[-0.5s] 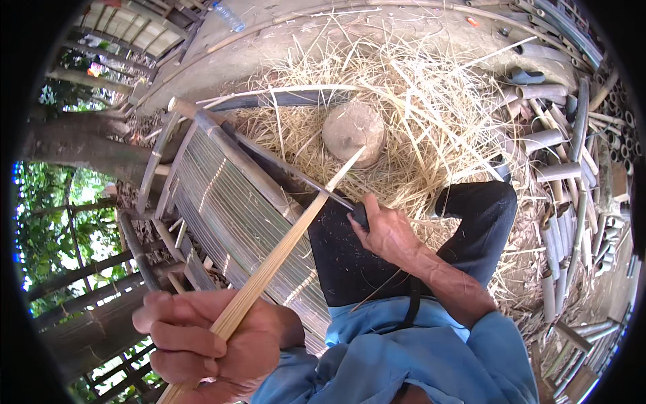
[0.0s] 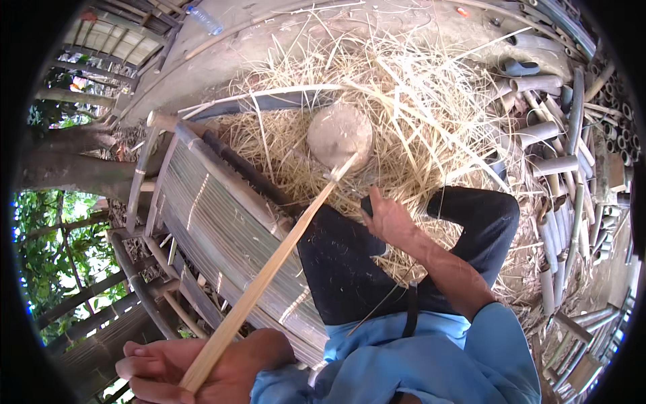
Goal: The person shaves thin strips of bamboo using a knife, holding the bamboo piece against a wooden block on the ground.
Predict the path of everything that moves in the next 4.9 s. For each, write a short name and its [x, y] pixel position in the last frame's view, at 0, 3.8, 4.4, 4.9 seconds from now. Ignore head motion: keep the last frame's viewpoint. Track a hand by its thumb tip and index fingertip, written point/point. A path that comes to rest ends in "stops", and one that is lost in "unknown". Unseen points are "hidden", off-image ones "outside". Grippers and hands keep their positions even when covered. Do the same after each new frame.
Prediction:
long knife with black handle: [328, 182] [338, 130] [209, 227] [225, 271]
long thin bamboo strip: [271, 267] hidden [244, 248] [251, 251]
right hand: [363, 209]/[375, 195] [358, 161]/[364, 148] [315, 269]/[314, 241] [324, 267]/[324, 254]

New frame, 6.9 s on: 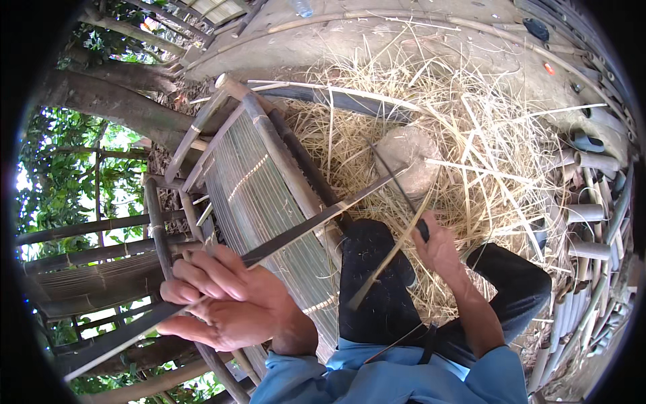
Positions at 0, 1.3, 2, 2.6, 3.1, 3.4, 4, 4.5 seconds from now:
long knife with black handle: [398, 186] [334, 221] [290, 266] [375, 193] [375, 197] [419, 183] [318, 218] [417, 188]
long thin bamboo strip: [268, 248] [317, 264] [312, 260] [310, 240] [304, 225] [298, 217] [305, 243] [298, 219]
left hand: [160, 326]/[189, 296] [205, 389]/[236, 352] [196, 371]/[236, 344] [176, 342]/[212, 330] [151, 320]/[191, 312] [144, 299]/[182, 296] [177, 352]/[209, 323] [144, 295]/[173, 286]
right hand: [417, 231]/[421, 219] [377, 270]/[388, 263] [372, 284]/[377, 273] [399, 234]/[407, 230] [415, 223]/[418, 216] [431, 213]/[436, 207] [373, 255]/[374, 243] [426, 210]/[430, 203]

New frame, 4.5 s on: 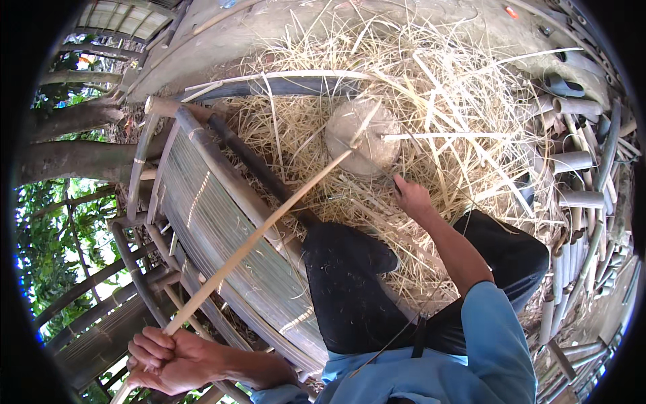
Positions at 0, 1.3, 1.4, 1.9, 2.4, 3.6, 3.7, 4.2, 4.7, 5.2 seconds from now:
long knife with black handle: [376, 167] [281, 189] [320, 177] [328, 209] [327, 179] [510, 115] [511, 94] [336, 289] [344, 296] [512, 35]
long thin bamboo strip: [237, 257] [230, 296] [232, 288] [209, 319] [229, 302] [92, 183] [150, 222] [359, 265] [370, 250] [407, 233]
left hand: [128, 380]/[146, 364] outside/[156, 387] [147, 403]/[154, 383] outside/[155, 397] outside/[163, 398] [141, 252]/[131, 213] [199, 283]/[188, 248] [357, 320]/[358, 296] [360, 323]/[366, 304] [350, 360]/[351, 350]
right hand: [391, 189]/[395, 180] [341, 232]/[348, 227] [361, 209]/[367, 202] [359, 232]/[366, 224] [359, 216]/[366, 211] [497, 185]/[501, 195] [502, 193]/[499, 201] [385, 320]/[440, 278] [385, 322]/[433, 273] [544, 104]/[545, 111]

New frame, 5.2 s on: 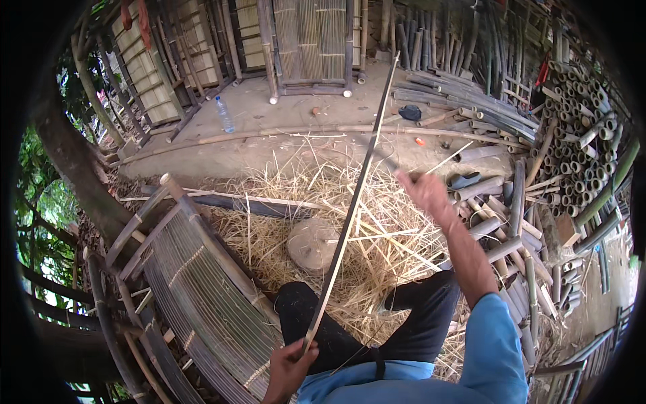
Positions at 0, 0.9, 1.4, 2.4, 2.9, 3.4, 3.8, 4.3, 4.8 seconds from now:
long knife with black handle: [384, 157] [393, 160] [319, 310] [337, 219] [306, 295] [352, 216] [394, 211] [324, 243] [331, 269]
long thin bamboo strip: [341, 242] [351, 260] [337, 261] [326, 279] [317, 286] [334, 283] [352, 298] [327, 273] [323, 275]
left hand: [318, 350]/[318, 346] [318, 372]/[324, 370] [327, 334]/[324, 322] [317, 344]/[321, 333] [317, 330]/[320, 318] [314, 367]/[316, 358] [288, 394]/[290, 382] [314, 313]/[313, 305] [311, 321]/[312, 318]
right hand: [398, 179]/[411, 187] [399, 190]/[411, 196] [341, 313]/[364, 301] [364, 239]/[378, 241] [335, 313]/[356, 302] [371, 237]/[386, 236] [389, 223]/[387, 234] [347, 267]/[358, 265] [350, 279]/[362, 278]

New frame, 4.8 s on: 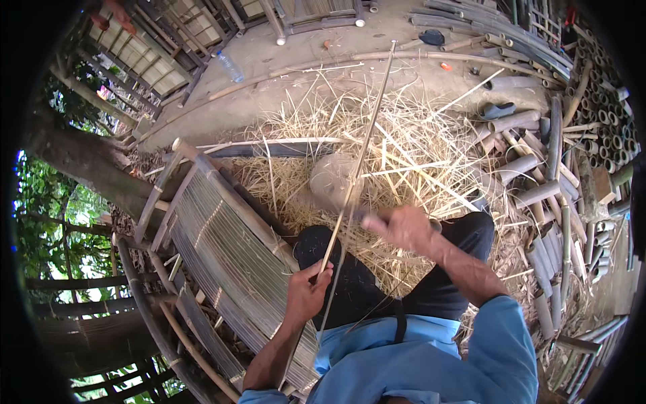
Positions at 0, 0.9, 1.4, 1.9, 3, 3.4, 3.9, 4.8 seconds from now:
long knife with black handle: [348, 210] [395, 130] [370, 160] [355, 198] [410, 141] [400, 165] [306, 208] [335, 226]
long thin bamboo strip: [340, 217] [343, 205] [322, 202] [337, 218] [349, 207] [300, 203] [262, 226] [225, 245]
left hand: [329, 270]/[331, 267] [310, 321]/[311, 317] [319, 285]/[313, 266] [333, 282]/[333, 261] [331, 237]/[329, 223] [267, 262]/[261, 255] [155, 308]/[171, 291] [163, 296]/[183, 265]
right hand: [369, 221]/[386, 218] [417, 146]/[427, 151] [396, 180]/[409, 182] [372, 211]/[390, 211] [405, 153]/[400, 163] [382, 165]/[373, 180] [333, 241]/[330, 225] [361, 247]/[355, 226]

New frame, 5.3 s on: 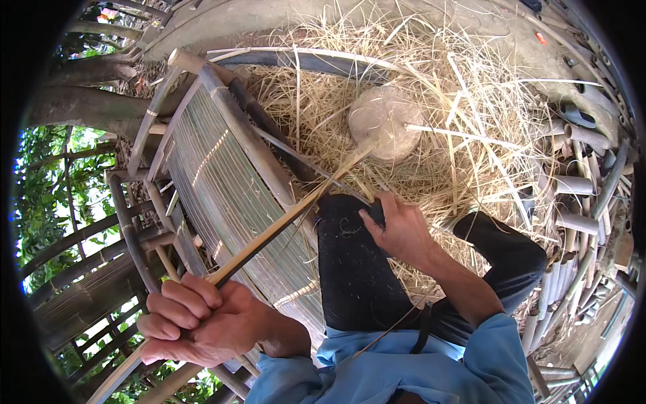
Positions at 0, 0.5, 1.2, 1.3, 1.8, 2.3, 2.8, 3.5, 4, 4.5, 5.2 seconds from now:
long knife with black handle: [318, 170] [381, 155] [381, 149] [380, 153] [303, 217] [370, 166] [388, 156] [375, 172] [380, 213] [331, 240] [570, 232]
long thin bamboo strip: [247, 252] [262, 218] [255, 230] [254, 238] [278, 250] [288, 223] [291, 214] [216, 290] [234, 372] outside outside
left hand: [145, 363]/[178, 332] [120, 334]/[155, 319] [129, 345]/[154, 329] [136, 357]/[153, 331] [186, 395]/[198, 361] [159, 375]/[191, 353] [150, 366]/[170, 342] [140, 382]/[135, 365] outside outside outside
right hand: [365, 218]/[378, 197] [385, 178]/[396, 173] [395, 175]/[407, 167] [392, 179]/[405, 171] [345, 242]/[357, 224] [377, 189]/[385, 179] [388, 186]/[396, 177] [395, 211]/[405, 201] [407, 259]/[421, 249] [391, 313]/[408, 291] [576, 253]/[588, 229]

